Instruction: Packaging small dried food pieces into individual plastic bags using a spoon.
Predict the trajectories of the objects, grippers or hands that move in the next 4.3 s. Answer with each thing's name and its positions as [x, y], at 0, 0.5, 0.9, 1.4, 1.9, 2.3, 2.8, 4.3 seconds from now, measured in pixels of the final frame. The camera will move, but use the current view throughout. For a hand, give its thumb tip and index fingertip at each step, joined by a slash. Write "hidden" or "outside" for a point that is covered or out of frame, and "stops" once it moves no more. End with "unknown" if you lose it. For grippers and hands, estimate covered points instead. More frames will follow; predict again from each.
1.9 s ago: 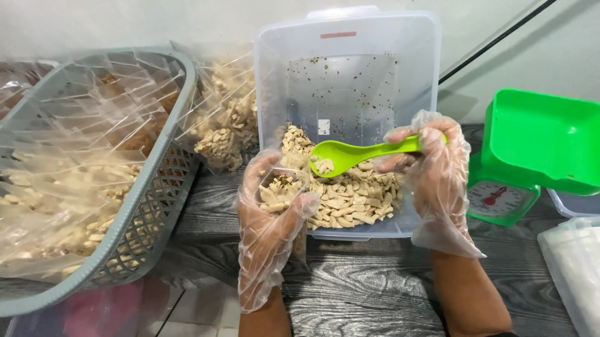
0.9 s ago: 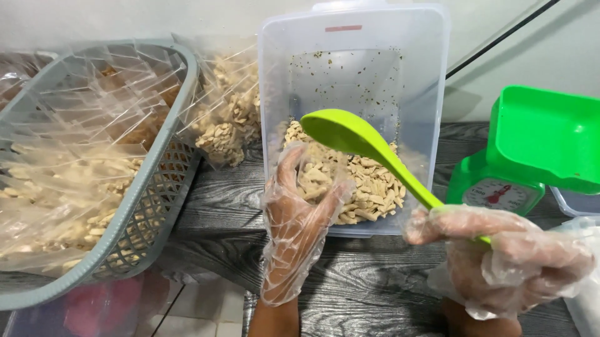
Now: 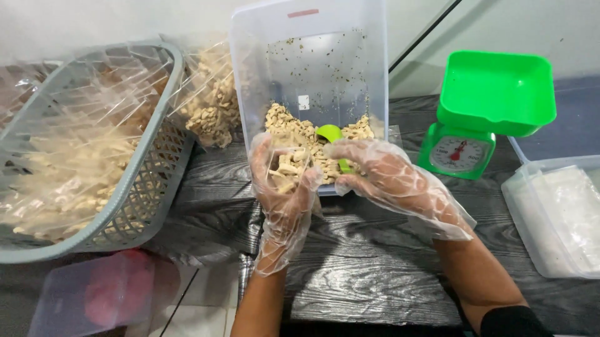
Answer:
small clear plastic bag: [290, 171] [340, 221] [346, 235] [358, 224] [370, 234] [386, 213] [382, 198] [391, 210]
left hand: [321, 166]/[268, 132] [381, 250]/[324, 181] [389, 237]/[374, 202] [391, 243]/[369, 203] [395, 247]/[378, 210] [351, 225]/[359, 217] [348, 222]/[341, 220] [366, 236]/[364, 225]
right hand: [338, 175]/[328, 149] [356, 220]/[347, 216] [363, 227]/[353, 211] [372, 212]/[367, 212] [378, 215]/[373, 214] [411, 184]/[409, 187] [423, 168]/[416, 172] [425, 184]/[422, 186]

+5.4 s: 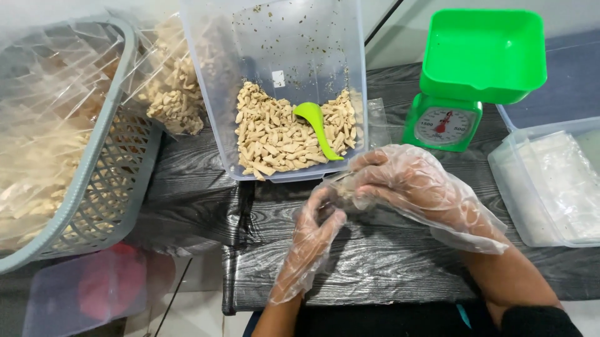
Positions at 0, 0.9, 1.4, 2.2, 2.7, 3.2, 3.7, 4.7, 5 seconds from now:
small clear plastic bag: [345, 193] [362, 195] [526, 33] [488, 25] [491, 22] [491, 22] [486, 24] [352, 221] [349, 224]
left hand: [345, 213]/[338, 188] [340, 196]/[342, 200] [458, 12]/[462, 26] [454, 14]/[450, 6] [433, 23]/[436, 29] [423, 31]/[430, 35] [421, 42]/[434, 33] [357, 250]/[372, 198] [372, 255]/[370, 221]
right hand: [360, 189]/[344, 182] [379, 192]/[371, 187] outside/[586, 15] [548, 2]/outside [589, 5]/[585, 0] outside outside [374, 201]/[352, 200] [366, 226]/[351, 206]

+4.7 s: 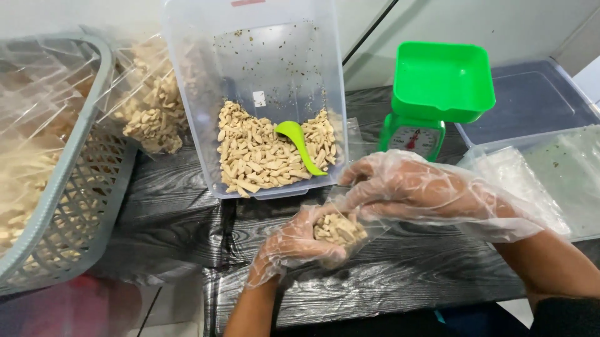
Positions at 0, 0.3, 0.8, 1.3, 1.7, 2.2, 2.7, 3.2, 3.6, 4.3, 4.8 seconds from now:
small clear plastic bag: [340, 231] [336, 235] [333, 235] [329, 237] [329, 237] [331, 225] [322, 215] [325, 219] [329, 221] [328, 218] [332, 225]
left hand: [346, 260]/[356, 209] [359, 264]/[355, 232] [359, 261]/[357, 231] [358, 257]/[348, 235] [355, 259]/[350, 234] [346, 252]/[348, 210] [348, 237]/[343, 197] [342, 241]/[343, 202] [345, 219]/[340, 206] [323, 207]/[325, 207] [329, 215]/[331, 215]
right hand: [362, 211]/[341, 210] [353, 236]/[338, 218] [341, 233]/[331, 218] [329, 230]/[324, 219] [335, 226]/[334, 218] [302, 133]/[312, 131] [334, 175]/[323, 171] [348, 224]/[347, 209] [351, 214]/[348, 213] [348, 208]/[347, 207] [352, 221]/[350, 220]

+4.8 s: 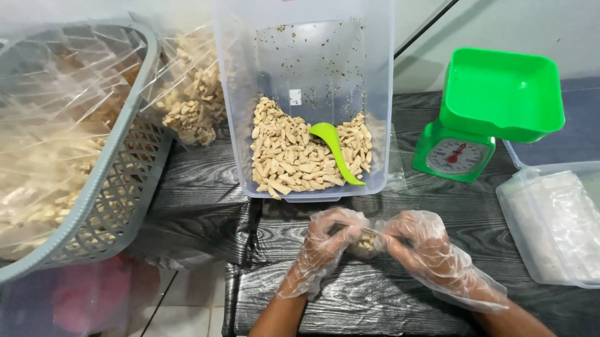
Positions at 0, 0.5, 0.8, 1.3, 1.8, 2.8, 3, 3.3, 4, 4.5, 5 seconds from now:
small clear plastic bag: [366, 242] [352, 260] [347, 264] [209, 299] [197, 130] [198, 107] [199, 112] stops
small clear plastic bag: [397, 164] [397, 164] [397, 164] [397, 164] [397, 164] [397, 164] [397, 164] [397, 164] [400, 177] [377, 262] [358, 279]
left hand: [361, 228]/[363, 228] [359, 236]/[363, 225] [326, 237]/[361, 212] [266, 263]/[258, 241] [223, 141]/[198, 127] [224, 129]/[207, 154] [221, 136]/[200, 154] [210, 148]/[204, 163] [352, 256]/[354, 244] [348, 259]/[365, 222] [311, 296]/[313, 216]
right hand: [384, 236]/[382, 235] [367, 280]/[353, 271] [359, 254]/[362, 260] [249, 251]/[219, 235] [297, 265]/[285, 257] [323, 267]/[314, 264] [342, 268]/[334, 264] [387, 223]/[385, 218] [413, 198]/[415, 182] [423, 284]/[431, 281] [395, 266]/[399, 266]

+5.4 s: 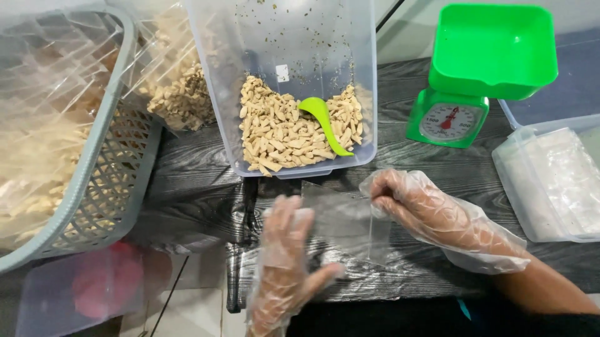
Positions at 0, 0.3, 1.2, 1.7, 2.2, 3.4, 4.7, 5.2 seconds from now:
lime green plastic spoon: [324, 120] [324, 120] [324, 120] [322, 110] [311, 100] [316, 96] [298, 112] [300, 109]
small clear plastic bag: [345, 223] [349, 236] [267, 196] [236, 134] [246, 131] [258, 136] [260, 132] [260, 130]
left hand: [346, 266]/[306, 206] [381, 263]/[341, 201] [307, 194]/[269, 153] [272, 127]/[219, 98] [276, 131]/[230, 109] [288, 135]/[232, 116] [287, 132]/[239, 112] [289, 131]/[240, 110]
right hand: [381, 201]/[378, 201] [350, 202]/[339, 202] [357, 168]/[336, 145] [329, 143]/[322, 130] [305, 106]/[299, 99] [344, 70]/[336, 78] [323, 132]/[309, 126] [324, 129]/[311, 121]

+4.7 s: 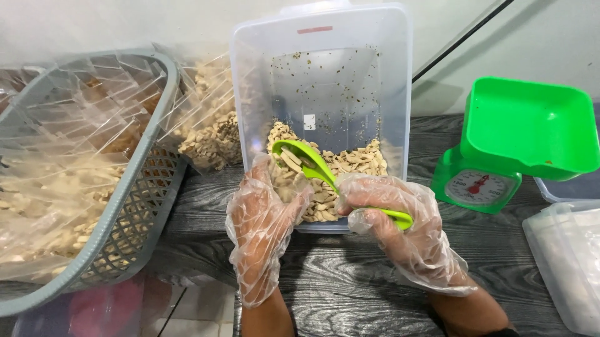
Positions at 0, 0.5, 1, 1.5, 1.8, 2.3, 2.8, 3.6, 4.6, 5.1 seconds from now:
lime green plastic spoon: [330, 179] [333, 177] [332, 179] [329, 180] [331, 174] [363, 155] [343, 154] [325, 156] [328, 155] [344, 153]
left hand: [313, 188]/[266, 161] [315, 188]/[267, 160] [317, 181]/[270, 160] [311, 184]/[265, 156] [310, 185]/[266, 158] [317, 189]/[276, 154] [316, 193]/[270, 157] [309, 187]/[255, 158] [313, 188]/[259, 158] [313, 196]/[264, 157]
right hand: [360, 215]/[343, 201] [363, 213]/[347, 198] [363, 212]/[345, 199] [360, 219]/[342, 213] [372, 207]/[351, 195] [350, 167]/[347, 158] [342, 157]/[335, 157] [333, 152]/[330, 160] [365, 138]/[355, 145] [407, 147]/[395, 152]

